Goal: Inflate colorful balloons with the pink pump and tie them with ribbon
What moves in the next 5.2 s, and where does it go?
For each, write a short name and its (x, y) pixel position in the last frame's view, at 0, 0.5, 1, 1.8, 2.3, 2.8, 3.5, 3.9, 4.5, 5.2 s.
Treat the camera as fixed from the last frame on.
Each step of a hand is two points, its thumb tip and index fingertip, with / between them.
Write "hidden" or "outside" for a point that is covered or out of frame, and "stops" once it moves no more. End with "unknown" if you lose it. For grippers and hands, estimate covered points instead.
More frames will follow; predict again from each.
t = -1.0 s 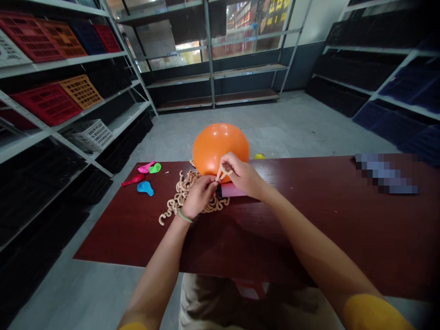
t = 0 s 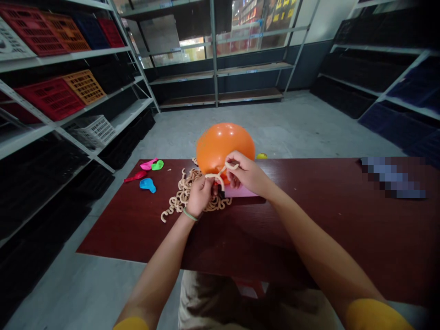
orange balloon: (225, 148) (226, 146) (224, 145) (214, 147) (222, 146) (220, 147) (216, 145) (216, 146) (220, 113) (219, 143)
beige curly ribbon: (219, 175) (215, 175) (219, 182) (211, 179) (213, 179) (210, 175) (209, 176) (209, 174) (214, 155) hidden
left hand: (213, 175)/(218, 188) (214, 174)/(215, 177) (220, 180)/(219, 182) (210, 178)/(208, 176) (209, 179)/(211, 174) (205, 174)/(206, 174) (206, 173)/(206, 175) (204, 172)/(204, 175) (215, 153)/(213, 149) (188, 173)/(189, 169)
right hand: (226, 165)/(227, 168) (232, 166)/(230, 164) (219, 174)/(218, 177) (218, 175)/(217, 177) (220, 174)/(221, 179) (226, 172)/(228, 174) (218, 172)/(220, 173) (225, 170)/(224, 172) (298, 129)/(295, 118) (237, 162)/(233, 158)

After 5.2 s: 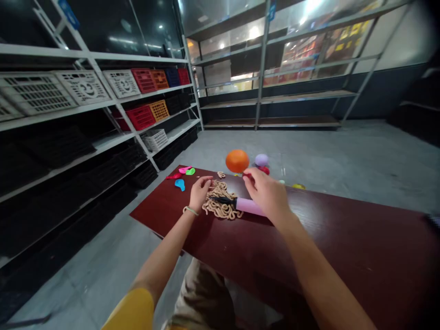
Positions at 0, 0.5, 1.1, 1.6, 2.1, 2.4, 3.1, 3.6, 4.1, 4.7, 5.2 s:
orange balloon: (237, 161) (224, 167) stops
blue balloon: (180, 184) (179, 184) (181, 183) (207, 173) (212, 177) (216, 179) (211, 176) (215, 176) (217, 178) (217, 178) (206, 180)
pink hand pump: (248, 205) (248, 205) (248, 205) (242, 204) (261, 202) (255, 201) (253, 203) (252, 202) (252, 202) (248, 202) (239, 201)
left hand: (210, 180)/(212, 178) (182, 188)/(181, 189) (183, 187)/(182, 187) (209, 175)/(209, 174) (209, 175)/(211, 174) (214, 176)/(216, 176) (217, 176)/(218, 177) (222, 178)/(222, 179) (225, 180)/(225, 179) (222, 177)/(230, 177) (215, 177)/(221, 181)
right hand: (247, 178)/(245, 175) (213, 212)/(209, 209) (212, 216)/(208, 215) (252, 213)/(248, 198) (272, 211)/(269, 197) (264, 214)/(265, 198) (262, 215)/(262, 199) (261, 215)/(261, 199) (261, 215)/(261, 199) (259, 215)/(258, 200) (248, 216)/(249, 200)

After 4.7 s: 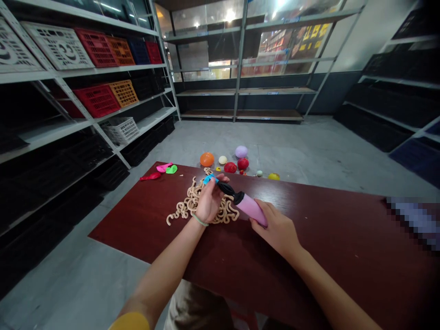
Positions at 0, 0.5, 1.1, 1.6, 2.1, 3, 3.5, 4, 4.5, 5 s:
blue balloon: (208, 180) (196, 183) (197, 184) (167, 138) (188, 141) (169, 131) (170, 138) (190, 155) (194, 149) (168, 139)
pink hand pump: (246, 204) (236, 205) (235, 207) (240, 206) (243, 204) (237, 205) (235, 206) (234, 207) (243, 206) (236, 204)
left hand: (215, 178)/(223, 177) (207, 179)/(213, 182) (209, 178)/(212, 185) (186, 146)/(189, 155) (207, 151)/(208, 160) (191, 149)/(192, 156) (190, 157)/(189, 161) (209, 173)/(207, 179) (214, 168)/(214, 175) (196, 157)/(195, 162)
right hand: (256, 217)/(254, 200) (245, 218)/(245, 201) (241, 219)/(245, 202) (247, 219)/(248, 205) (247, 218)/(250, 204) (244, 218)/(245, 206) (244, 220)/(245, 206) (246, 221)/(246, 206) (248, 217)/(251, 204) (245, 217)/(247, 203)

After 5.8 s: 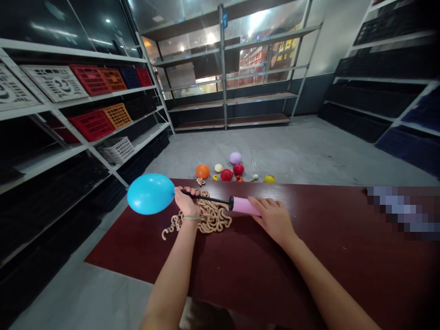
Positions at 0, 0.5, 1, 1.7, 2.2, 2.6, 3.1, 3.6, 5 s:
blue balloon: (151, 193) (165, 179) (166, 189) (165, 182) (145, 190) (166, 174) (149, 183) (151, 182) (156, 180)
left hand: (182, 186)/(183, 189) (198, 186)/(202, 192) (199, 190)/(203, 196) (204, 190)/(207, 195) (188, 186)/(191, 191) (204, 189)/(208, 196) (194, 189)/(196, 195) (194, 186)/(197, 193) (195, 184)/(198, 189)

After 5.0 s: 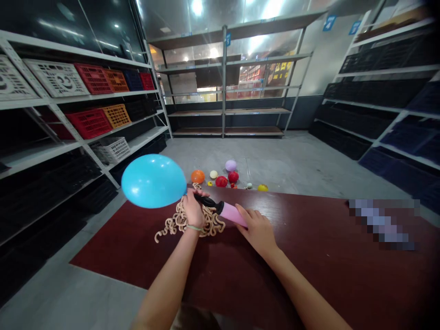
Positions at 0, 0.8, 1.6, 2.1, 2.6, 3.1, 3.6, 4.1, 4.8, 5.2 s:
blue balloon: (154, 181) (179, 168) (204, 172) (223, 182) (225, 183) (225, 182) (228, 183) (227, 185) (220, 184) (219, 178)
pink hand pump: (229, 212) (235, 211) (229, 214) (231, 221) stops
beige curly ribbon: hidden hidden hidden hidden hidden hidden hidden hidden (230, 221) (234, 208)
left hand: (192, 187)/(194, 192) (192, 192)/(190, 202) (203, 201)/(201, 210) (207, 208)/(204, 211) (210, 208)/(206, 213) (206, 202)/(206, 210) (207, 202)/(206, 210) (209, 204)/(207, 210) (201, 196)/(201, 202) (199, 195)/(200, 199)
right hand: (240, 221)/(238, 205) (244, 219)/(247, 206) (239, 215)/(233, 201) (210, 206)/(198, 195) (211, 204)/(202, 195) (211, 203)/(206, 198) (214, 203)/(206, 196) (220, 225)/(215, 221) (233, 212)/(227, 208) (236, 211)/(232, 202)

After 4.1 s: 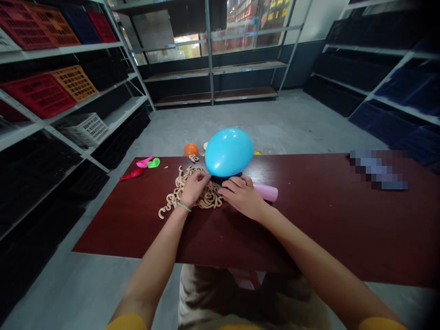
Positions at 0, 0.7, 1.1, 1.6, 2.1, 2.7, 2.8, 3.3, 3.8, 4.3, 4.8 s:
blue balloon: (229, 152) (221, 152) (220, 145) (218, 158) (212, 144) (215, 151) (213, 151) (212, 147) (208, 136) (210, 142) (220, 144)
beige curly ribbon: hidden (237, 189) (240, 175) (206, 147) (188, 154) (193, 159) (196, 160) (196, 161) (198, 164) (205, 168) (212, 173)
left hand: (210, 175)/(209, 181) (202, 167)/(201, 174) (199, 167)/(200, 171) (200, 169)/(199, 169) (198, 169)/(198, 169) (197, 167)/(199, 169) (196, 166)/(198, 169) (192, 165)/(195, 168) (191, 165)/(193, 168) (193, 166)/(196, 169) (202, 171)/(205, 173)
right hand: (225, 194)/(219, 191) (240, 179)/(232, 176) (243, 177)/(237, 170) (210, 138)/(209, 140) (192, 156)/(193, 162) (197, 157)/(195, 157) (200, 157)/(195, 156) (209, 163)/(204, 165) (203, 176)/(201, 171) (214, 174)/(213, 178) (226, 178)/(225, 183)

